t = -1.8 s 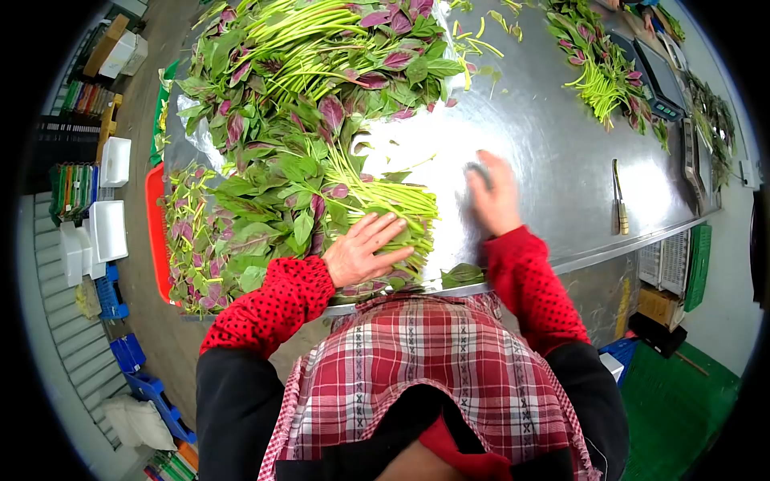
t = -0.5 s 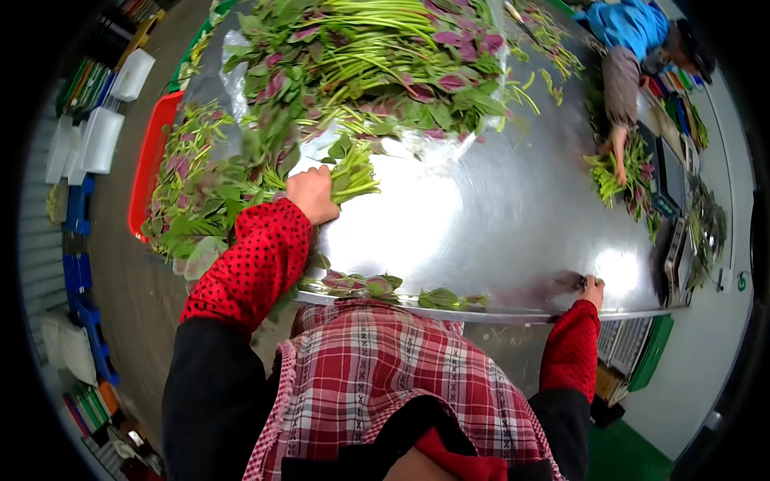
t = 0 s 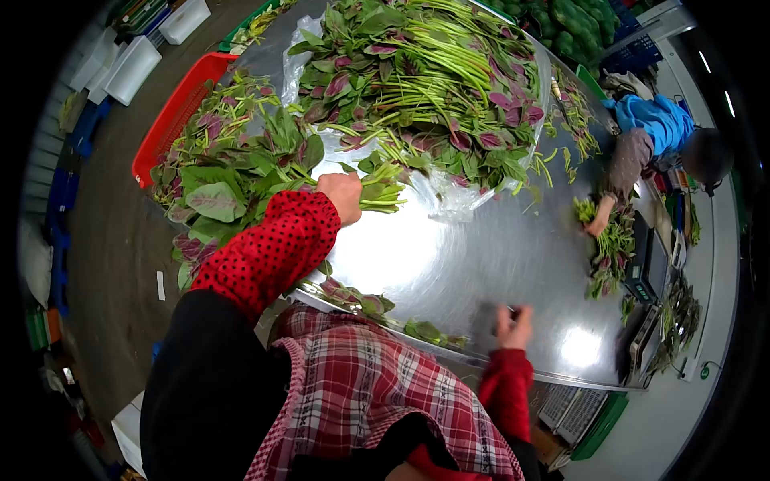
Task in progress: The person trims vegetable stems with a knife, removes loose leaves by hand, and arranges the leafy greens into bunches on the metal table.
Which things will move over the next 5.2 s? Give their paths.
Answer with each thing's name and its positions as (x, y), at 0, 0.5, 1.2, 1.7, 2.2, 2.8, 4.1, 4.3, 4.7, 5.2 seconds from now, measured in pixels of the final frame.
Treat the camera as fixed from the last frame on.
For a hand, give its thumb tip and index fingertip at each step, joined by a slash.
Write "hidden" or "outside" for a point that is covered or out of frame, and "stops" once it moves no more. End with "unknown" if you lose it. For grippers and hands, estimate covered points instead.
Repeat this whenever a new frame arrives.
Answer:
curved knife with wooden handle: (513, 315) (389, 229) (389, 248) (378, 226) (380, 191) (398, 213) (553, 298) stops
bunch of green and purple amaranth: (286, 188) (285, 189) (286, 193) (283, 187) (307, 229) (314, 256) (319, 211) (406, 294) (203, 224) (378, 249)
left hand: (348, 200)/(346, 187) (350, 204)/(347, 187) (350, 209)/(350, 199) (350, 206)/(342, 185) (356, 220)/(363, 201) (358, 236)/(374, 212) (253, 112)/(295, 90) (411, 205)/(421, 205) (206, 138)/(218, 117) (438, 206)/(417, 193)
right hand: (499, 308)/(514, 309) (385, 236)/(395, 231) (383, 276)/(394, 271) (359, 232)/(361, 228) (366, 217)/(366, 217) (397, 224)/(403, 217) (470, 278)/(469, 271) (475, 309)/(474, 309) (330, 294)/(331, 274) (423, 248)/(415, 253)

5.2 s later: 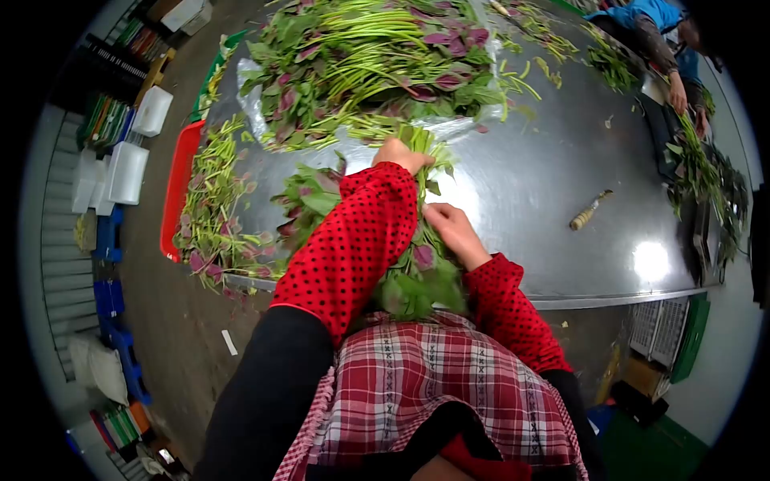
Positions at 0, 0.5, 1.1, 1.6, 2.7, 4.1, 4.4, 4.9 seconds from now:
bunch of green and purple amaranth: (391, 222) (384, 228) (400, 222) (402, 224) (356, 268) (354, 286) stops
left hand: (428, 161)/(406, 158) (379, 196)/(351, 202) (392, 238)/(390, 228) (390, 235)/(396, 227) (342, 315)/(361, 286) (344, 330)/(360, 300) (344, 333)/(360, 306) (341, 330)/(359, 306)
right hand: (425, 204)/(425, 213) (406, 212)/(422, 226) (408, 222)/(403, 234) (414, 220)/(406, 222) (498, 210)/(477, 209) (395, 265)/(397, 258) (402, 248)/(403, 241) (383, 202)/(385, 193)

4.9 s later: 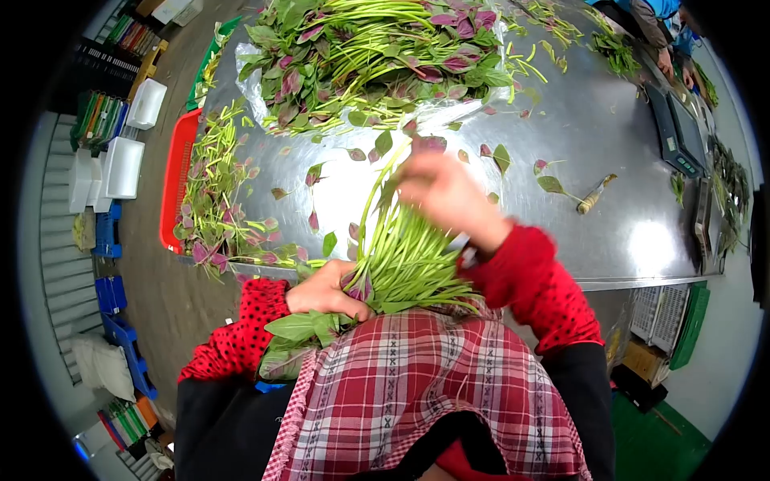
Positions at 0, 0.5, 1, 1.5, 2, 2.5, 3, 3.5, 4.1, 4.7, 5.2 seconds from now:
bunch of green and purple amaranth: (379, 271) (378, 270) (394, 279) (363, 265) (363, 260) (363, 261) (364, 263) (359, 277) (354, 312) (371, 292) (362, 269)
left hand: (363, 317)/(380, 291) (355, 323)/(372, 298) (358, 325)/(378, 301) (335, 316)/(355, 275) (334, 304)/(337, 256) (339, 314)/(351, 268) (338, 314)/(353, 271) (338, 321)/(353, 273) (347, 332)/(381, 303) (352, 315)/(377, 299) (331, 249)/(331, 201)
right hand: (407, 185)/(408, 176) (458, 181)/(449, 158) (419, 214)/(409, 208) (543, 157)/(540, 156) (529, 167)/(546, 158) (500, 214)/(506, 202) (493, 200)/(495, 182) (475, 267)/(468, 276) (387, 326)/(380, 282) (393, 322)/(386, 281) (436, 310)/(424, 297)

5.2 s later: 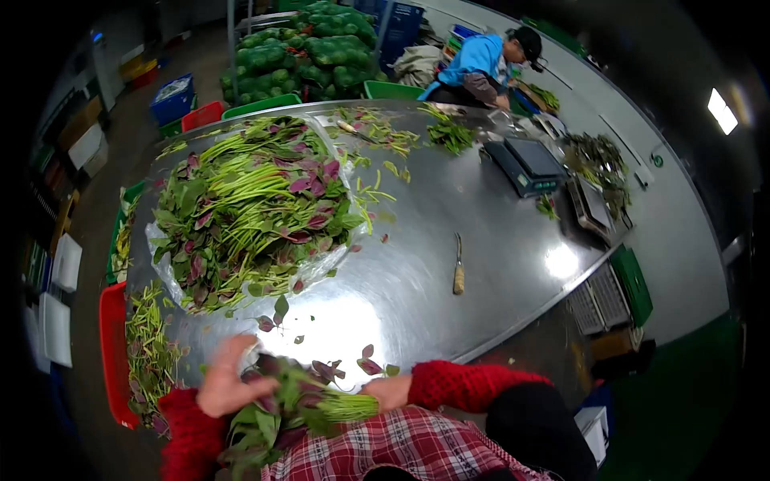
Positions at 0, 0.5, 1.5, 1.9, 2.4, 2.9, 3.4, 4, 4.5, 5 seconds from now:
bunch of green and purple amaranth: (301, 406) (310, 371) (365, 318) (310, 321) (309, 331) (307, 335) (308, 339) (213, 317) (168, 324) (194, 312)
bunch of green and purple amaranth: hidden hidden hidden hidden hidden hidden hidden (310, 328) (322, 256) (349, 232)
left hand: (270, 392)/(258, 359) (337, 392)/(334, 382) (211, 351)/(205, 339) (318, 358)/(332, 353) (328, 367)/(330, 360) (327, 375)/(327, 364) (330, 378)/(329, 367) (240, 367)/(237, 352) (195, 351)/(197, 348) (222, 340)/(225, 340)
right hand: (371, 416)/(359, 411) (372, 413)/(350, 394) (378, 358)/(363, 345) (328, 369)/(323, 358) (334, 355)/(331, 358) (340, 379)/(338, 374) (346, 384)/(340, 376) (370, 347)/(368, 346) (340, 277)/(345, 291) (337, 274)/(336, 286)

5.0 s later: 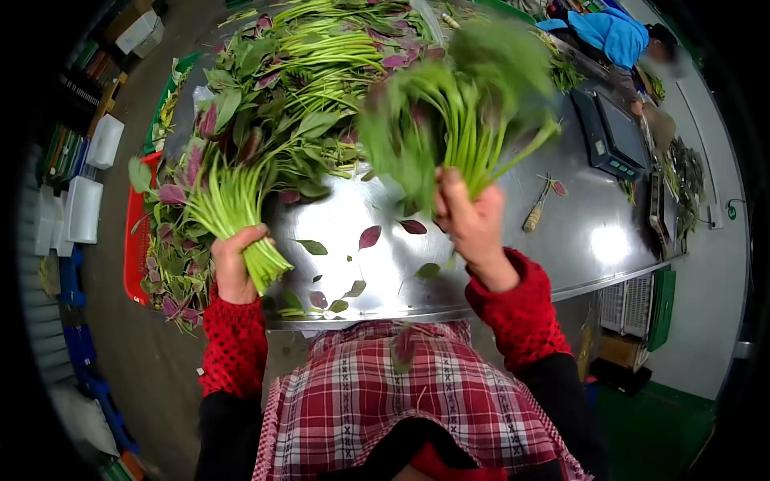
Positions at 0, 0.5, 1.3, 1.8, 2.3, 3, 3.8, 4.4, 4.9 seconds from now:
bunch of green and purple amaranth: (229, 186) (285, 205) (298, 235) (297, 237) (250, 223) (211, 157) (284, 181) (296, 205) (307, 197)
bunch of green and purple amaranth: (463, 126) (408, 182) (367, 232) (364, 232) (397, 204) (434, 119) (479, 161) (572, 109) (562, 120)
left hand: (257, 224)/(261, 223) (331, 253)/(330, 243) (344, 279)/(342, 269) (342, 280)/(338, 266) (269, 265)/(270, 260) (237, 201)/(235, 198) (317, 225)/(313, 224) (338, 254)/(338, 256) (345, 248)/(341, 246)
right hand: (433, 173)/(425, 186) (386, 218)/(385, 235) (350, 292)/(345, 275) (352, 295)/(347, 277) (409, 263)/(406, 248) (452, 160)/(452, 156) (494, 194)/(496, 191) (554, 120)/(554, 122) (558, 173)/(562, 173)

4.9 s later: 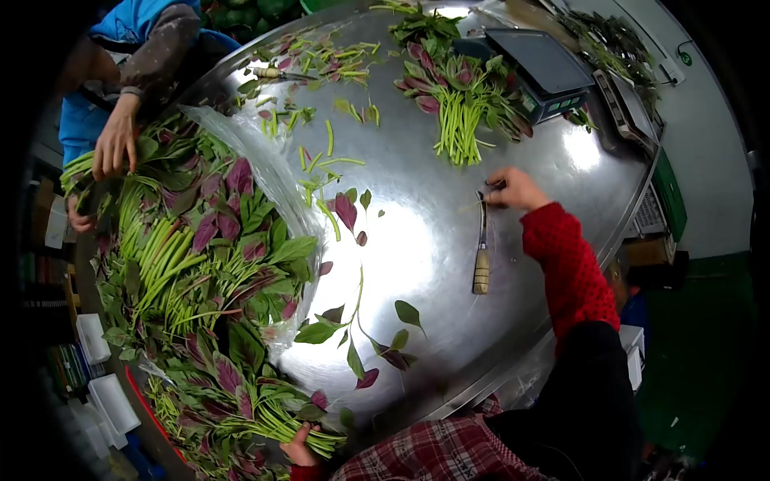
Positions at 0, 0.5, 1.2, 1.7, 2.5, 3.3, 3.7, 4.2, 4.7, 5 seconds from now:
bunch of green and purple amaranth: (247, 403) (248, 412) (231, 439) (283, 419) (254, 435) (241, 426) (243, 434) (241, 433) (237, 442) (243, 440)
single leafy amaranth sprig: (355, 319) (355, 319) (343, 360) hidden hidden hidden hidden hidden hidden hidden
left hand: (305, 425)/(301, 422) (304, 428)/(294, 421) (288, 460)/(283, 446) (323, 447)/(332, 437) (297, 454)/(303, 450) (282, 436)/(288, 436) (285, 442)/(293, 448) (278, 438)/(281, 437) (274, 449)/(275, 445) (283, 452)/(282, 443)
right hand: (488, 186)/(494, 180) (441, 243)/(446, 240) (384, 387)/(381, 380) (345, 449)/(348, 445) (322, 463)/(315, 452) (329, 462)/(326, 452) (330, 456)/(325, 444) (328, 458)/(323, 445) (325, 461)/(322, 450) (321, 457)/(322, 449)

